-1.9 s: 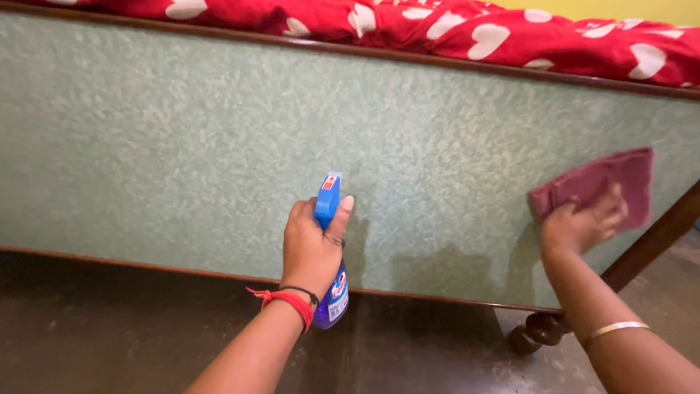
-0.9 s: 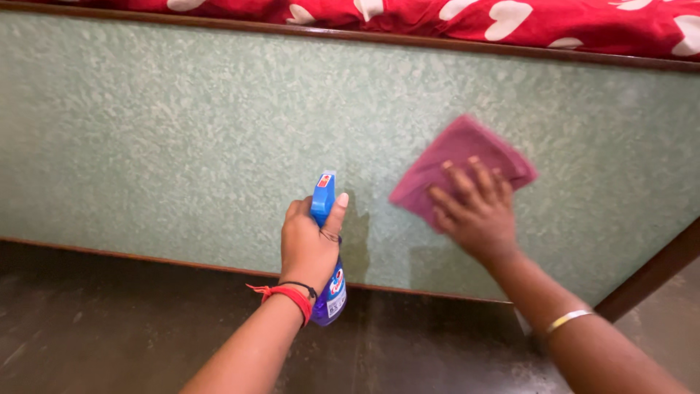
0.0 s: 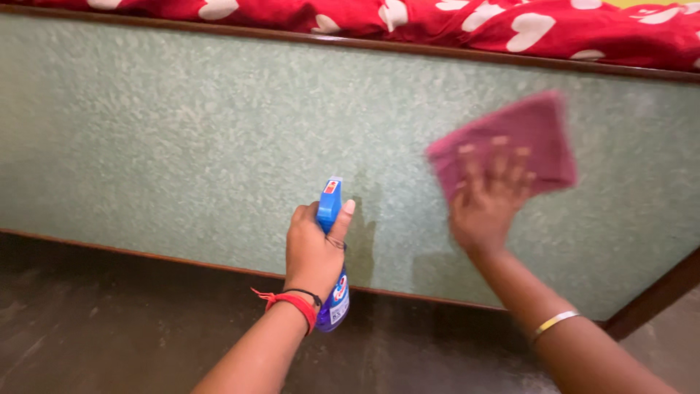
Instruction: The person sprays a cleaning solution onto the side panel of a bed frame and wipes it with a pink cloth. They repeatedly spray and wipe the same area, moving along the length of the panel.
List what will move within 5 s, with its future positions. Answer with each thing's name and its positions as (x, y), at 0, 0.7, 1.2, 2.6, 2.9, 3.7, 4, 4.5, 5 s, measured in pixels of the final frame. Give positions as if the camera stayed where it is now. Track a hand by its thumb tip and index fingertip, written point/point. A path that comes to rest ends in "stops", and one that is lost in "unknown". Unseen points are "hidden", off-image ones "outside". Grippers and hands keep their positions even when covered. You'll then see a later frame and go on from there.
blue spray bottle: (334, 266) (334, 267) (347, 264) (371, 271) (392, 266) (439, 266) (491, 267) (627, 212) (546, 229)
pink cloth: (505, 151) (484, 143) (682, 179) (663, 118) outside (571, 162) outside outside (652, 225)
left hand: (350, 204)/(332, 212) (350, 204)/(334, 217) (364, 204)/(348, 216) (393, 213)/(371, 221) (411, 211)/(395, 221) (459, 218)/(442, 226) (524, 217)/(502, 220) outside/(649, 160) (586, 162)/(554, 187)
right hand: (464, 185)/(466, 148) (453, 187)/(443, 153) (641, 172)/outside (590, 146)/(630, 108) (682, 157)/outside (538, 193)/(527, 168) (674, 188)/outside outside (648, 208)/(697, 202)

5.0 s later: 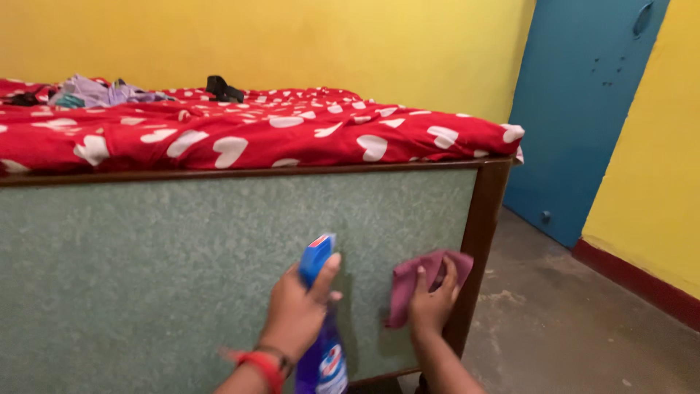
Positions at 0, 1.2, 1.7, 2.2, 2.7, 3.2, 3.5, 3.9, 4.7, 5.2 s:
blue spray bottle: (323, 326) (269, 357) (252, 354) (248, 352) (249, 351) (251, 351) (247, 355) (241, 354) (205, 365) (201, 365)
pink cloth: (427, 282) (329, 234) (457, 276) (344, 226) (422, 215) (480, 240) (459, 306) (455, 239) (278, 249) (467, 264)
left hand: (335, 260)/(329, 281) (275, 291)/(275, 294) (256, 289)/(258, 306) (251, 285)/(253, 302) (257, 291)/(252, 306) (257, 295)/(252, 303) (253, 296)/(250, 303) (248, 294)/(244, 307) (211, 307)/(207, 321) (208, 300)/(205, 319)
right hand: (420, 269)/(446, 258) (303, 255)/(299, 226) (458, 256)/(485, 248) (321, 250)/(320, 210) (406, 223)/(409, 187) (470, 236)/(495, 209) (450, 300)/(480, 277) (445, 227)/(472, 203) (253, 272)/(245, 245) (451, 261)/(479, 235)

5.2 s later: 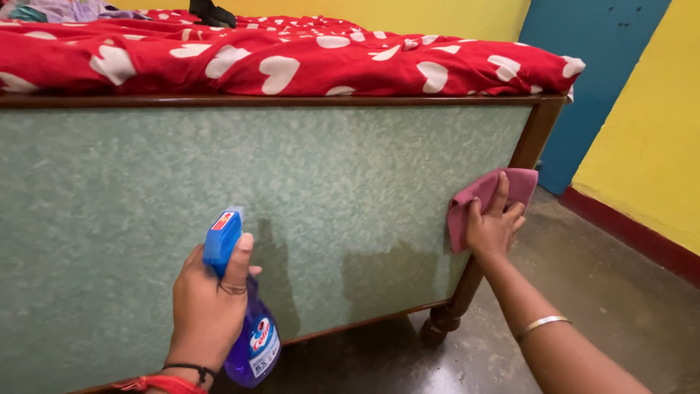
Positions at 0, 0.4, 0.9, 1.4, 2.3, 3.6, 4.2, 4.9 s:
blue spray bottle: (246, 304) (254, 309) (252, 319) (249, 323) (262, 333) (258, 340) (299, 338) (235, 348)
pink cloth: (490, 202) (405, 215) (339, 235) (478, 225) (360, 275) (339, 302) (414, 291) (334, 325)
left hand: (248, 239)/(241, 261) (258, 240)/(252, 257) (259, 250)/(249, 271) (253, 255)/(244, 274) (269, 266)/(262, 279) (277, 296)/(258, 298) (312, 304)/(292, 299) (251, 307)/(232, 302)
right hand: (473, 200)/(504, 173) (380, 221)/(404, 186) (323, 261)/(317, 223) (463, 217)/(501, 192) (353, 281)/(357, 249) (325, 304)/(353, 282) (405, 286)/(444, 268) (328, 319)/(374, 305)

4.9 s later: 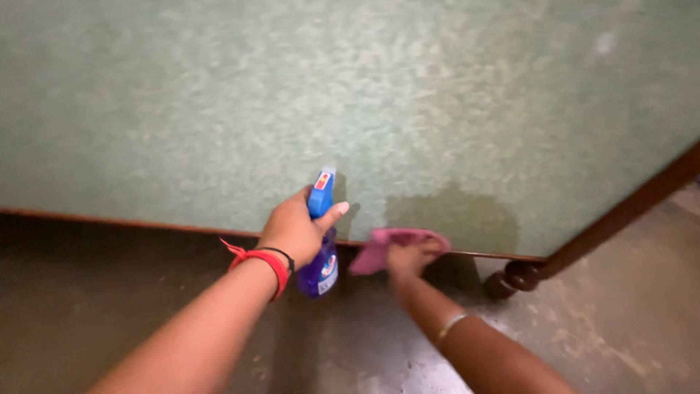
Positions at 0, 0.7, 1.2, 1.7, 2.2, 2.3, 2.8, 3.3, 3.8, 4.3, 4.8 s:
blue spray bottle: (320, 239) (169, 265) (300, 234) (320, 232) (259, 241) (254, 241) (297, 230) (333, 218) (262, 224) (259, 218) (323, 196)
pink cloth: (398, 248) (270, 247) (449, 256) (525, 220) (330, 218) (323, 228) (467, 172) (599, 193) (346, 163) (362, 144) (650, 159)
left hand: (344, 204)/(323, 195) (190, 223)/(166, 215) (324, 196)/(301, 187) (344, 190)/(321, 185) (279, 189)/(260, 192) (275, 189)/(256, 192) (325, 154)/(308, 171) (382, 151)/(348, 154) (305, 158)/(287, 161) (304, 149)/(278, 163) (371, 113)/(345, 128)
right hand: (394, 241)/(444, 242) (279, 242)/(303, 237) (466, 229)/(486, 222) (534, 216)/(569, 196) (305, 242)/(288, 213) (295, 255)/(279, 235) (447, 194)/(447, 158) (578, 187)/(634, 160) (321, 192)/(310, 170) (345, 177)/(325, 140) (620, 156)/(696, 127)

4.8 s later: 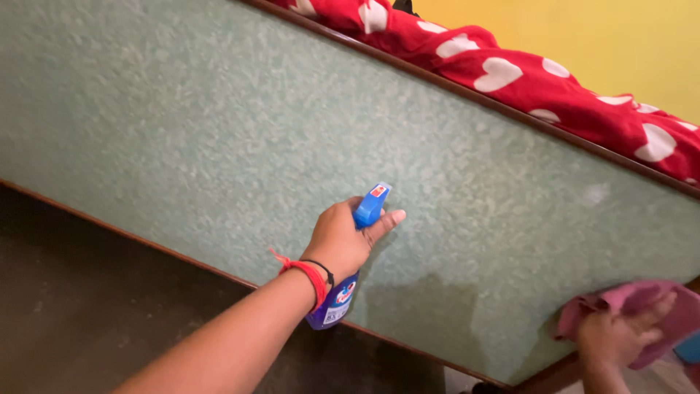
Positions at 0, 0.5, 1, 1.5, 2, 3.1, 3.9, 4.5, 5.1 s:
blue spray bottle: (347, 265) (310, 254) (243, 251) (304, 262) (370, 277) (194, 164) (266, 200) (264, 190) (182, 164)
pink cloth: (632, 317) (573, 220) (315, 241) (467, 206) (657, 265) (431, 129) (543, 198) (394, 197) (338, 174)
left hand: (401, 214)/(377, 218) (360, 199)/(338, 211) (294, 194)/(275, 208) (348, 210)/(329, 219) (424, 217)/(397, 225) (249, 108)/(245, 133) (325, 134)/(309, 165) (321, 130)/(306, 160) (227, 87)/(231, 122)
right hand: (606, 306)/(672, 299) (540, 226)/(586, 191) (279, 253)/(273, 230) (447, 224)/(454, 187) (654, 279)/outside (393, 133)/(446, 103) (504, 200)/(567, 180) (362, 215)/(371, 177) (310, 186)/(310, 149)

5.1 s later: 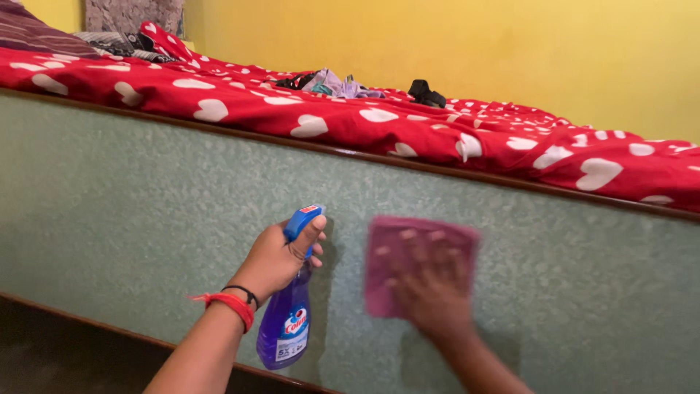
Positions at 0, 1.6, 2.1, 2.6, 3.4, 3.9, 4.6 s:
blue spray bottle: (292, 291) (276, 300) (279, 304) (198, 299) (256, 308) (235, 305) (233, 310)
pink cloth: (420, 267) (452, 209) (617, 253) (281, 182) (513, 291) (374, 262) (320, 286)
left hand: (322, 221)/(321, 242) (297, 223)/(301, 246) (306, 224)/(306, 249) (222, 224)/(231, 240) (296, 260)/(283, 259) (270, 261)/(262, 270) (270, 276)/(261, 268)
right hand: (395, 282)/(390, 250) (419, 240)/(410, 197) (546, 272)/(582, 221) (242, 218)/(237, 167) (452, 315)/(471, 266) (325, 289)/(333, 244) (299, 315)/(294, 276)

